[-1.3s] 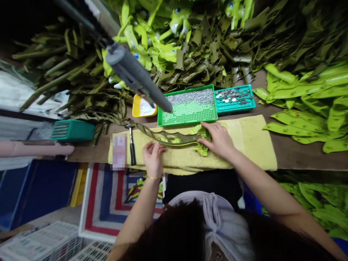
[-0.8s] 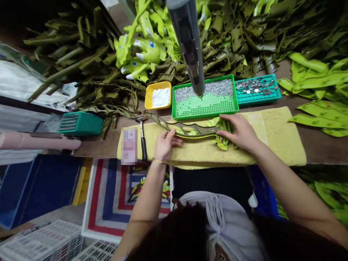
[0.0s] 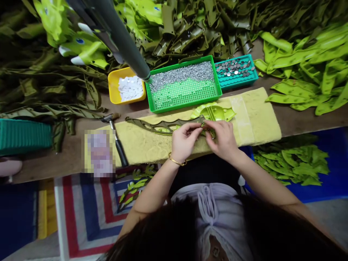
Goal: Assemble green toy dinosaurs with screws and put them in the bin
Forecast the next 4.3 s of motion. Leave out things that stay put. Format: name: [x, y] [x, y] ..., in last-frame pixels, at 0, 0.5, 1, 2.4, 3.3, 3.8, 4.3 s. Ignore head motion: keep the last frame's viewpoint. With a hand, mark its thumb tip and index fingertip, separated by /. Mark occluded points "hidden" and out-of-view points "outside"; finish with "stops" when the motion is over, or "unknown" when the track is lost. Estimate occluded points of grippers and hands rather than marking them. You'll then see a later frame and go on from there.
long olive openwork spine piece: [162, 127] [162, 128] [161, 127] [162, 128] [161, 127] [163, 129] [166, 133]
left hand: [202, 129]/[203, 127] [203, 132]/[202, 128] [203, 133]/[201, 128] [208, 127]/[204, 130] [208, 127]/[203, 131] [209, 141]/[203, 129] [204, 140]/[201, 129]
right hand: [205, 134]/[202, 125] [208, 130]/[207, 130] [207, 128]/[208, 130] [215, 137]/[215, 134] [211, 134]/[212, 136] [197, 63]/[199, 64] unknown

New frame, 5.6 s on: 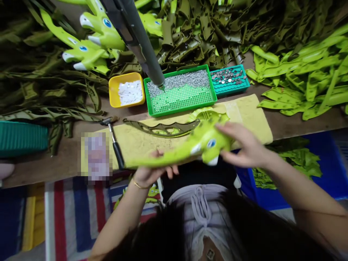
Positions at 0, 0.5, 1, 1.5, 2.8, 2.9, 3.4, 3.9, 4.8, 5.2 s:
long olive openwork spine piece: [160, 129] [160, 129] [160, 129] [158, 123] [125, 143] [132, 130] [156, 129] [146, 135] [153, 126] [142, 126]
hollow green dinosaur head half-shell: [208, 116] [211, 118] [214, 120] [217, 121] hidden hidden hidden hidden hidden hidden
green dinosaur head shell with blue eye: [206, 141] [200, 123] [200, 123] [199, 124] [221, 112] [207, 125] [204, 125] [205, 119] [208, 119] [205, 115]
long olive openwork spine piece: hidden hidden hidden hidden hidden hidden hidden [341, 57] [323, 66] [313, 59]
left hand: [168, 154]/[179, 159] [159, 143]/[164, 141] [158, 142]/[163, 141] [162, 124]/[162, 128] [170, 140]/[177, 130] [159, 144]/[170, 135] [214, 127]/[204, 100] [214, 130]/[206, 114] [218, 130]/[212, 110] [212, 124]/[212, 104]
right hand: [220, 151]/[211, 128] [213, 132]/[206, 110] [213, 131]/[207, 111] [216, 122]/[216, 115] [185, 145]/[178, 132] [213, 118]/[209, 104] outside outside [256, 105]/[240, 102] [223, 116]/[221, 108]

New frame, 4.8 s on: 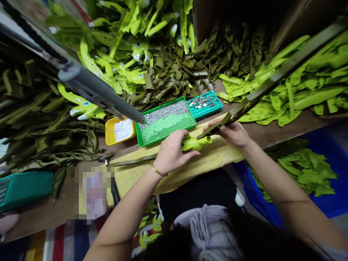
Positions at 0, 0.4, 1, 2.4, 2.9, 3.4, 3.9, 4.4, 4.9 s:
long olive openwork spine piece: [139, 160] [130, 162] [123, 163] [117, 164] [121, 166] [129, 157] [139, 160] [138, 163] [140, 156]
green dinosaur head shell with blue eye: [188, 144] [185, 141] [185, 137] [181, 141] [180, 145] [184, 152] [188, 158] [187, 160] [185, 159]
long olive openwork spine piece: [258, 93] [252, 87] [236, 91] [239, 96] [240, 99] [219, 104] [225, 105] [228, 104] [230, 106]
curved green tail half-shell: hidden hidden hidden hidden hidden [242, 118] [240, 119] [225, 115] [227, 118]
left hand: [199, 152]/[189, 136] [193, 148]/[189, 130] [188, 144]/[188, 134] [189, 152]/[190, 132] [199, 150]/[189, 142] [207, 133]/[203, 128] [215, 130]/[210, 124] [215, 133]/[212, 115] [214, 133]/[214, 117]
right hand: [221, 128]/[210, 126] [198, 140]/[198, 133] [217, 76]/[216, 78] [187, 147]/[191, 132] [183, 141]/[187, 141] [246, 118]/[246, 117] [236, 120]/[240, 111] [228, 117]/[223, 111] [228, 120]/[223, 114]

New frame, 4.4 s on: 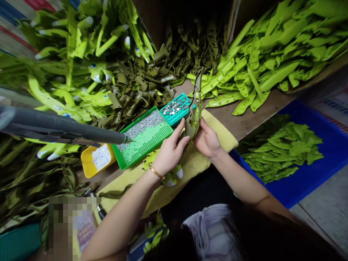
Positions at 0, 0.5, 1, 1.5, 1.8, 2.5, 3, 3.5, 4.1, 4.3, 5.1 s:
long olive openwork spine piece: [113, 194] [113, 186] [121, 182] [123, 183] [116, 186] [113, 189] [118, 183] hidden hidden hidden [92, 196]
green dinosaur head shell with blue eye: [167, 174] [163, 174] [149, 163] [152, 167] [146, 173] [153, 177] [143, 168] [154, 184] [150, 180] [149, 180] [122, 186]
long olive openwork spine piece: [195, 105] [197, 107] [196, 101] [195, 119] [192, 129] [194, 119] [192, 116] [192, 118] [189, 115] [189, 117] [162, 152]
short olive handle shell: [184, 138] [181, 137] [184, 137] [178, 146] [176, 150] [174, 149] [173, 148] [177, 157] [168, 159] [165, 161] [153, 168]
curved green tail half-shell: [196, 116] [198, 120] [195, 116] [192, 131] [188, 139] hidden hidden hidden hidden hidden hidden
curved green tail half-shell: [244, 104] [244, 104] [244, 104] [246, 104] [224, 109] [181, 146] [185, 136] [185, 143] [183, 136] [183, 139] [156, 160]
gray hanging electric screwdriver: [57, 129] [57, 129] [57, 129] [57, 129] [57, 129] [57, 129] [57, 129] [57, 129] [57, 129] [57, 129] [81, 124]
left hand: [189, 138]/[184, 119] [188, 139]/[187, 121] [186, 144]/[181, 124] [187, 149]/[184, 138] [184, 154]/[184, 144] [186, 152]/[186, 149] [187, 151]/[183, 147] [201, 134]/[189, 134] [183, 142]/[179, 147] [183, 147]/[180, 150] [155, 172]/[156, 161]
right hand: [200, 118]/[193, 113] [199, 121]/[193, 116] [188, 133]/[188, 134] [249, 108]/[244, 106] [227, 107]/[221, 101] [186, 150]/[176, 144] [183, 143]/[190, 148] [187, 133]/[200, 139] [187, 139]/[186, 151] [180, 159]/[185, 166] [83, 144]/[87, 141]

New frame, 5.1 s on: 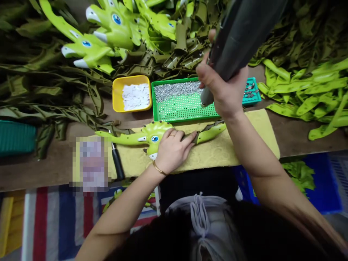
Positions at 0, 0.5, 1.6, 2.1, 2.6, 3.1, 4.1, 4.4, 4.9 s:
long olive openwork spine piece: [209, 128] [206, 127] [207, 129] [216, 123] [212, 126] [206, 126] stops
curved green tail half-shell: [211, 133] [207, 133] [208, 136] [212, 132] [210, 133] [206, 133] [202, 136] [206, 134] [206, 134]
gray hanging electric screwdriver: [239, 40] [238, 60] [224, 71] [313, 126] [289, 93] [230, 76] [226, 140] [232, 71] [227, 76]
right hand: [201, 70]/[187, 69] [204, 75]/[202, 79] [198, 76]/[204, 75] [263, 127]/[277, 111] [235, 105]/[253, 83] [203, 92]/[213, 77] [203, 148]/[213, 122] [206, 85]/[218, 67] [200, 90]/[213, 68]

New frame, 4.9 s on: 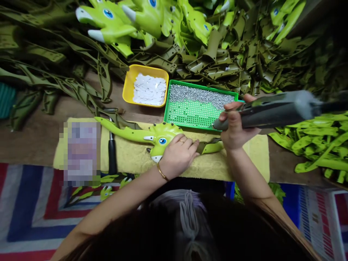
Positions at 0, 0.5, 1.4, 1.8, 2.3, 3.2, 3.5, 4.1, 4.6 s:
long olive openwork spine piece: [126, 123] [127, 124] [129, 123] [136, 127] [136, 127] [139, 123] [138, 124] [137, 125] [143, 126]
green dinosaur head shell with blue eye: [162, 141] [162, 141] [162, 140] [173, 142] [174, 143] [175, 141] [175, 141] [175, 142] [180, 143]
short olive handle shell: [200, 148] [201, 147] [193, 148] [197, 151] [196, 153] [202, 148] [204, 149] [197, 151] [207, 150]
curved green tail half-shell: [213, 147] [209, 149] [212, 149] hidden hidden [234, 145] [218, 150] [228, 147] [238, 145]
gray hanging electric screwdriver: [266, 113] [268, 143] [258, 112] [276, 180] [262, 145] [249, 111] [279, 116] [232, 133] [251, 110]
left hand: [198, 151]/[199, 141] [199, 151]/[198, 141] [162, 151]/[152, 148] [175, 152]/[163, 149] [174, 152]/[164, 149] [175, 150]/[164, 149] [175, 151]/[164, 148] [175, 152]/[165, 150] [181, 152]/[170, 150]
right hand: [232, 113]/[251, 97] [225, 146]/[239, 127] [223, 114]/[239, 99] [223, 179]/[241, 147] unknown

